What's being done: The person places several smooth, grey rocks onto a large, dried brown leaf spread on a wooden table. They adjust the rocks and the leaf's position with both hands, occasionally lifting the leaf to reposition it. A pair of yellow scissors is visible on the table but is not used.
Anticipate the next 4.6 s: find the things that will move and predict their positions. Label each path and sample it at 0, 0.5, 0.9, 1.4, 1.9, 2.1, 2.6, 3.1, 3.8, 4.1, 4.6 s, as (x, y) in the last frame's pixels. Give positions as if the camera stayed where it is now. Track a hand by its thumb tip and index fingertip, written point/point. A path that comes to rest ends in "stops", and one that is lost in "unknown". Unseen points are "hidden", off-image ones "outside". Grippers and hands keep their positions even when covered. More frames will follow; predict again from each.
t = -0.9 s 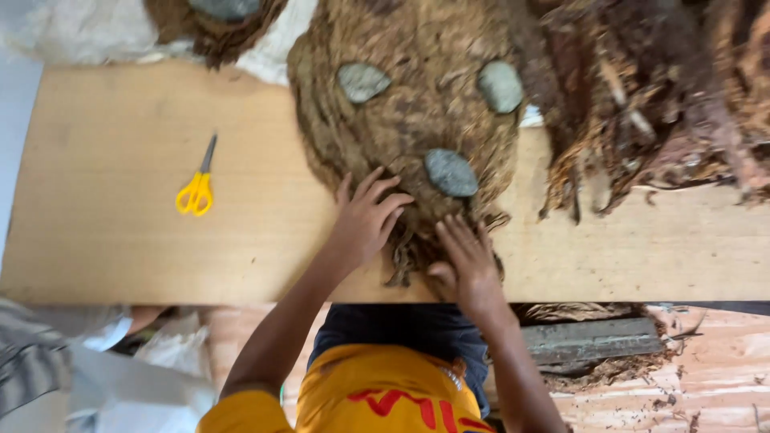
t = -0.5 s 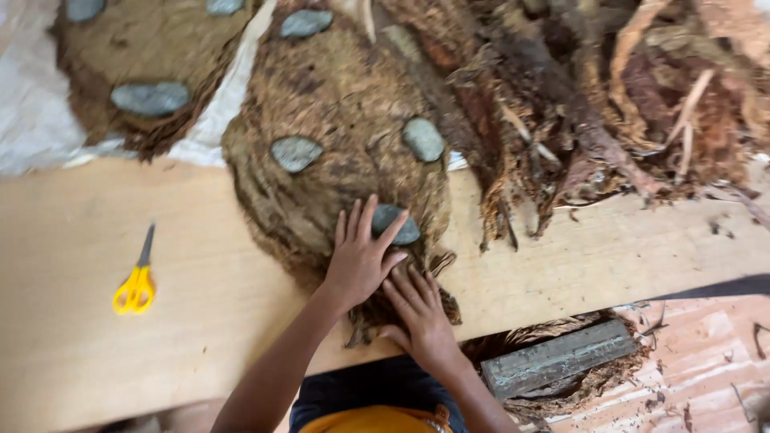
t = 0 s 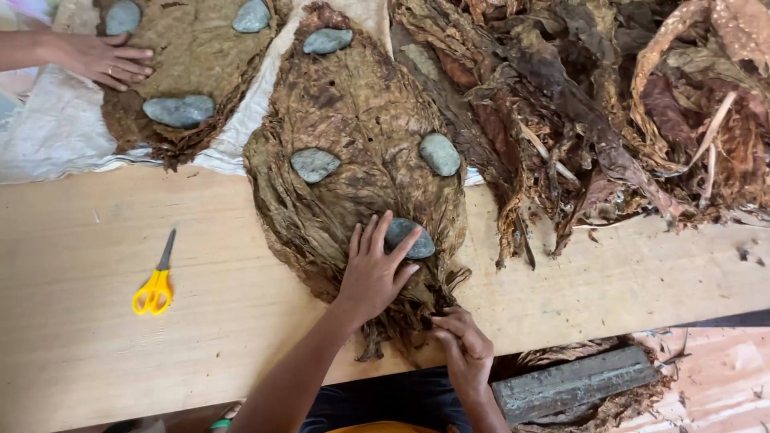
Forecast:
long crumpled dark brown dried leaf: (575, 111) (575, 111) (570, 96) (613, 49) (584, 176) (565, 206) (578, 228) (575, 236) (605, 267) (568, 300) (593, 297)
left hand: (417, 265)/(419, 228) (413, 267)/(419, 231) (414, 266)/(417, 230) (414, 264)/(417, 230) (458, 271)/(464, 242) (534, 262)/(520, 251) (553, 255)/(536, 241) (539, 256)/(550, 244) (542, 270)/(530, 242) (559, 262)/(544, 251) (561, 304)/(561, 301)
right hand: (436, 330)/(435, 319) (433, 308)/(430, 292) (599, 142)/(611, 133) (659, 88)/(658, 97) (617, 194)/(607, 194) (582, 233)/(574, 231) (603, 256)/(591, 256) (573, 278)/(573, 279) (563, 332)/(580, 306) (527, 394)/(538, 372) (606, 320)/(608, 315)

